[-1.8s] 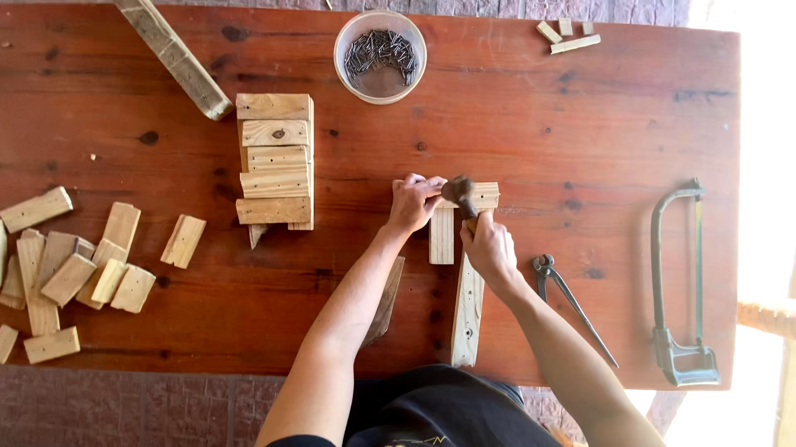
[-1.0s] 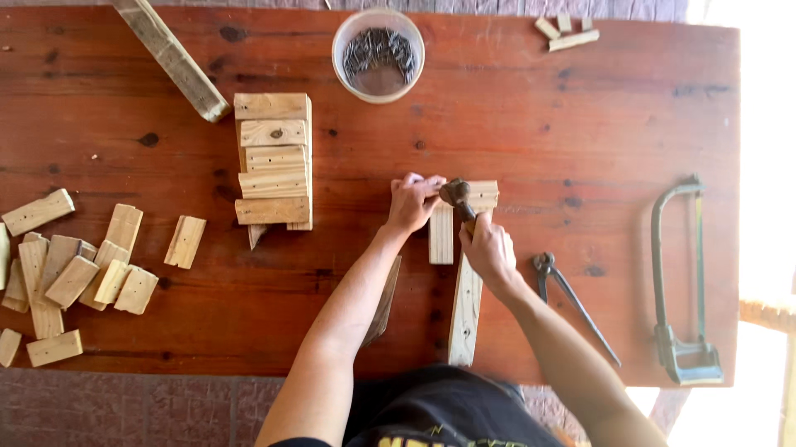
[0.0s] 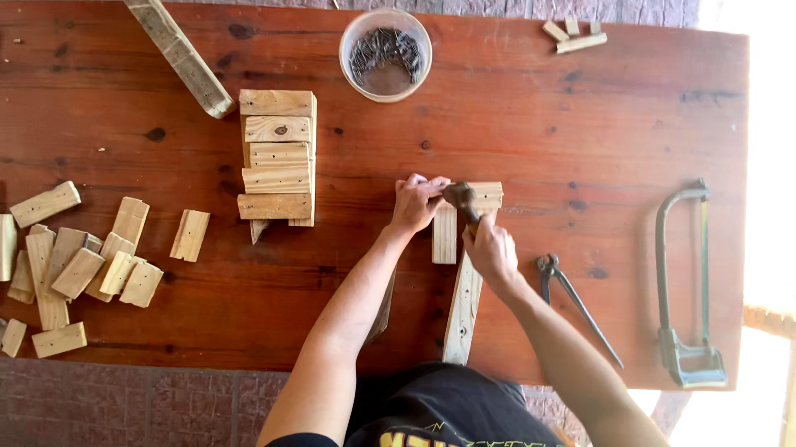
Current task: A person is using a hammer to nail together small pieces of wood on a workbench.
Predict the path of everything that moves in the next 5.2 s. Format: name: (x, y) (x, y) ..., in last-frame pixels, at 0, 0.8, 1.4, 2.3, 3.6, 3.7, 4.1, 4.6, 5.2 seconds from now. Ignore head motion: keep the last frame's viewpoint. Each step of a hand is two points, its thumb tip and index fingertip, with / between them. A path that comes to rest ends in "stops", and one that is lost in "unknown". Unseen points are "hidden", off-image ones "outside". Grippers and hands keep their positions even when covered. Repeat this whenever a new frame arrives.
ball-peen hammer: (468, 210) (476, 208) (470, 210) (467, 208) (477, 209) (467, 213) (474, 207) (469, 212) (495, 222)
right hand: (465, 229)/(480, 234) (469, 223)/(484, 232) (467, 231)/(483, 236) (465, 231)/(481, 236) (473, 227)/(486, 228) (466, 232)/(483, 236) (469, 226)/(482, 229) (469, 231)/(484, 237) (488, 244)/(495, 239)

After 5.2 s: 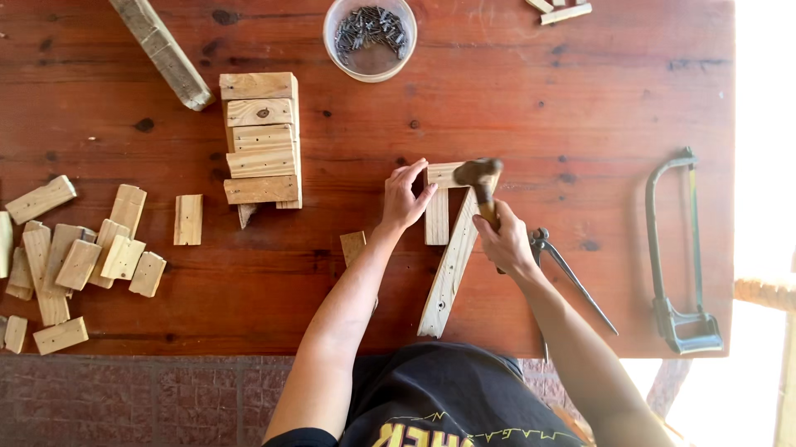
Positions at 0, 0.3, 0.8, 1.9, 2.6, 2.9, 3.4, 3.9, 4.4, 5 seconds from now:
ball-peen hammer: (484, 195) (480, 187) (465, 188) (457, 196) (458, 189) (466, 193) (482, 172) (488, 174) (498, 200) (511, 204)
right hand: (477, 217)/(485, 212) (473, 208)/(485, 198) (466, 212)/(476, 204) (462, 220)/(469, 212) (462, 214)/(474, 209) (471, 218)/(482, 210) (479, 203)/(487, 193) (486, 206)/(498, 198) (494, 231)/(504, 224) (473, 221)/(498, 220)

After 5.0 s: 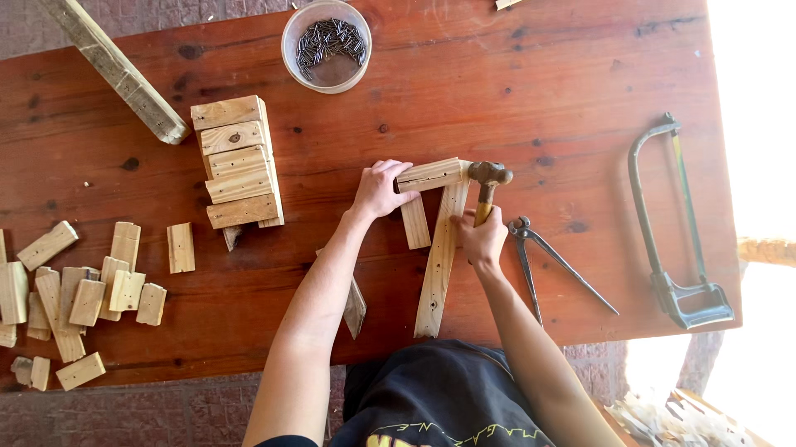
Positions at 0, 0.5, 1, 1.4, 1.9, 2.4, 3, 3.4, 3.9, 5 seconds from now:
ball-peen hammer: (486, 194) (486, 186) (496, 181) (492, 170) (474, 188) (424, 204) (419, 202) (424, 199) (439, 190) (493, 202)
long pale wood plank: (443, 248) (455, 247) (458, 252) (457, 250) (457, 259) stops
right hand: (451, 216)/(475, 212) (459, 209)/(477, 204) (468, 204)/(485, 201) (470, 195)/(482, 191) (463, 210)/(475, 213) (426, 227)/(440, 222) (425, 225)/(436, 217) (427, 221)/(437, 215) (440, 212)/(451, 212) (468, 220)/(492, 222)

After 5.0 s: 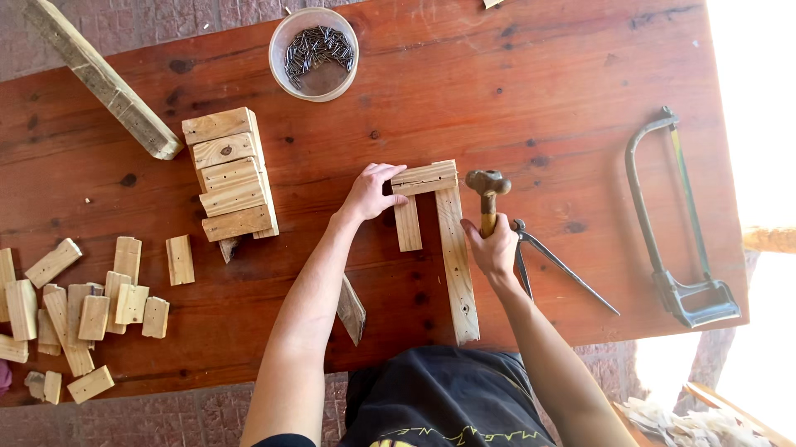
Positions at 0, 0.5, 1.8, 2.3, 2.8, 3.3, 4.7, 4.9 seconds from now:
ball-peen hammer: (488, 204) (508, 166) (521, 160) (524, 159) (522, 156) (521, 156) (525, 162) (525, 162)
dark wood piece with angled end: (350, 305) (350, 305) (350, 305) (336, 299) (411, 300) (417, 294) (423, 289) (423, 289)
left hand: (407, 202)/(405, 168) (406, 191)/(394, 158) (427, 200)/(427, 191) (329, 271)/(297, 263) (422, 289)/(392, 261) (426, 279)/(395, 255) (339, 119)/(328, 104) (337, 122)/(327, 108)
right hand: (463, 223)/(488, 225) (505, 189)/(515, 179) (513, 185)/(533, 172) (511, 186)/(528, 176) (514, 190)/(531, 175) (511, 191)/(531, 174) (325, 82)/(320, 75) (329, 87)/(326, 87)

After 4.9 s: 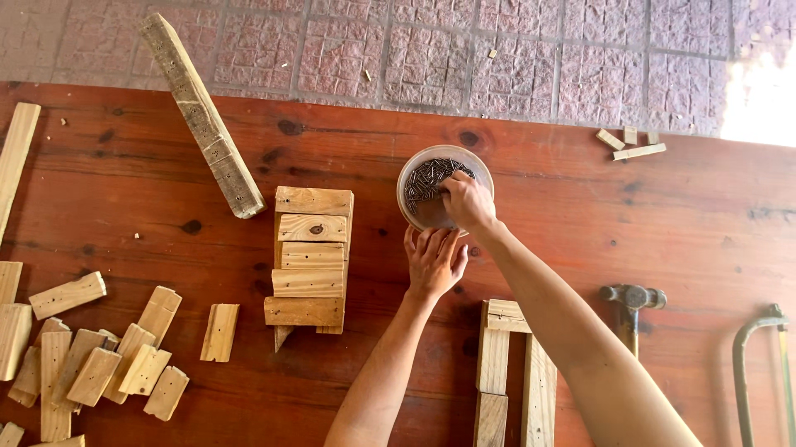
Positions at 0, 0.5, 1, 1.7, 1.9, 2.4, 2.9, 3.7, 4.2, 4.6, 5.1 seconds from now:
ball-peen hammer: (629, 325) (629, 325) (629, 325) (629, 325) (629, 325) (629, 325) (629, 325) (629, 325) (632, 316) (634, 312) (571, 327)
short grooved wood slat: (511, 317) (511, 317) (511, 317) (511, 317) (533, 310) (522, 305) stops
small metal nail: hidden hidden hidden (583, 335) (571, 328) (569, 318) (570, 316) (573, 323) stops
left hand: (463, 245)/(459, 230) (465, 258)/(462, 239) (465, 257)/(464, 240) (543, 368)/(545, 356) (558, 351)/(559, 338) (560, 325)/(565, 320) (566, 325)/(568, 317) (567, 327)/(574, 322) (576, 325)/(579, 323) stops
right hand: (445, 194)/(441, 192) (450, 196)/(448, 188) (451, 201)/(444, 194) (588, 345)/(592, 339) (576, 331)/(579, 325) (574, 324)/(573, 320) (579, 328)/(574, 323) (572, 330)/(573, 326) (626, 334)/(655, 323) (652, 339)/(662, 349) (588, 369)/(597, 367)

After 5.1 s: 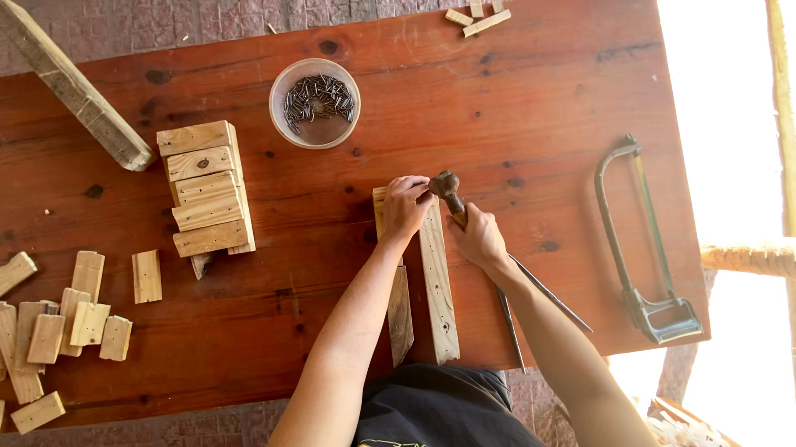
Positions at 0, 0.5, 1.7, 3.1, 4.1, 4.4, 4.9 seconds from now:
ball-peen hammer: (454, 202) (453, 202) (453, 195) (452, 199) (514, 186) (495, 199) (490, 210)
short pale wood block: (383, 227) (383, 227) (383, 227) (383, 227) (383, 227) (383, 227) (385, 257)
left hand: (432, 191)/(433, 188) (430, 189)/(433, 188) (434, 190)/(434, 187) (435, 193)/(435, 189) (437, 188)/(438, 187) (431, 179)/(433, 179) (413, 186)/(415, 186)
right hand: (450, 223)/(462, 221) (450, 222)/(463, 221) (451, 220)/(464, 219) (451, 224)/(462, 227) (499, 206)/(507, 215) (487, 217)/(493, 229) (478, 230)/(488, 238)

